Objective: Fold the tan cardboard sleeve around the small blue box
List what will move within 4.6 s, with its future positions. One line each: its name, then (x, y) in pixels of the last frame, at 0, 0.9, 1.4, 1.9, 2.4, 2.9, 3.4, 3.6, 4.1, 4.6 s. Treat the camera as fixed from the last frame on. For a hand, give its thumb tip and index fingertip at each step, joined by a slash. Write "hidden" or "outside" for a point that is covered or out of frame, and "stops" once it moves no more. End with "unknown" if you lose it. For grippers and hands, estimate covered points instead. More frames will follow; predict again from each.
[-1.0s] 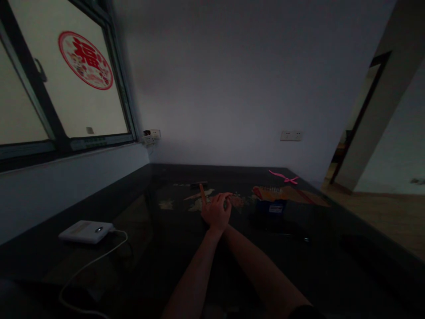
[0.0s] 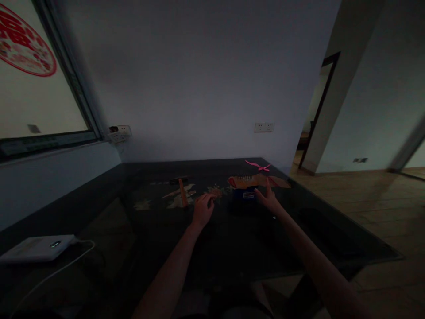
tan cardboard sleeve with red stripes: (257, 181) (252, 182) (227, 190) (223, 197) stops
small blue box: (244, 195) (241, 197) (218, 207) (211, 218) stops
left hand: (212, 201)/(217, 198) (212, 201)/(218, 199) (205, 192)/(207, 187) (204, 199)/(204, 196) (204, 198)/(204, 199) (199, 190)/(198, 191) (143, 213)/(145, 212) (147, 217)/(148, 217) (143, 217)/(145, 213) (143, 215)/(144, 214)

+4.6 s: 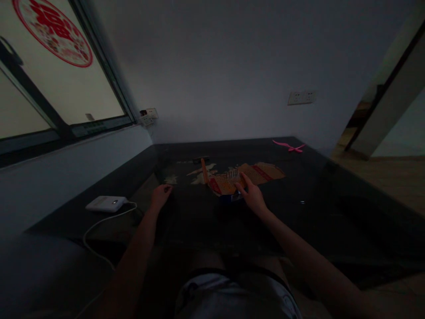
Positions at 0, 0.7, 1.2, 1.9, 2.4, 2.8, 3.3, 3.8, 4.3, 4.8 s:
left hand: (172, 188)/(172, 188) (228, 176)/(229, 176) (227, 170)/(227, 171) (177, 190)/(179, 189) (172, 192)/(177, 188) (170, 191)/(174, 187) (186, 182)/(188, 175) (233, 174)/(234, 174) (232, 171)/(232, 172) (229, 169)/(230, 171)

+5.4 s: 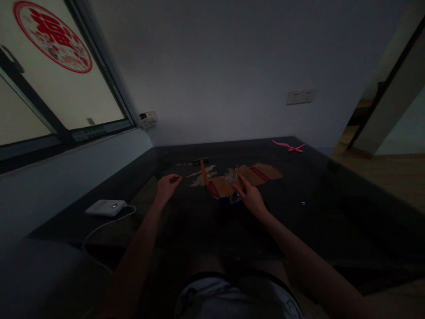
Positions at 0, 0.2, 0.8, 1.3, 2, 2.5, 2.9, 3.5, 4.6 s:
tan cardboard sleeve with red stripes: (240, 179) (240, 179) (240, 179) (244, 177) (240, 179) (239, 179) (240, 179) (247, 176) (243, 170)
left hand: (182, 179)/(182, 180) (165, 196)/(164, 198) (175, 184)/(177, 184) (237, 175)/(237, 176) (200, 177)/(201, 175) (171, 198)/(174, 197) (170, 197)/(174, 195) (240, 195)/(245, 170) unknown
right hand: (235, 186)/(239, 176) (235, 186)/(240, 175) (235, 187)/(239, 175) (235, 187)/(239, 176) (235, 187)/(238, 176) (235, 186)/(239, 176) (235, 187)/(239, 176) (241, 184)/(237, 177) (253, 173)/(253, 162)

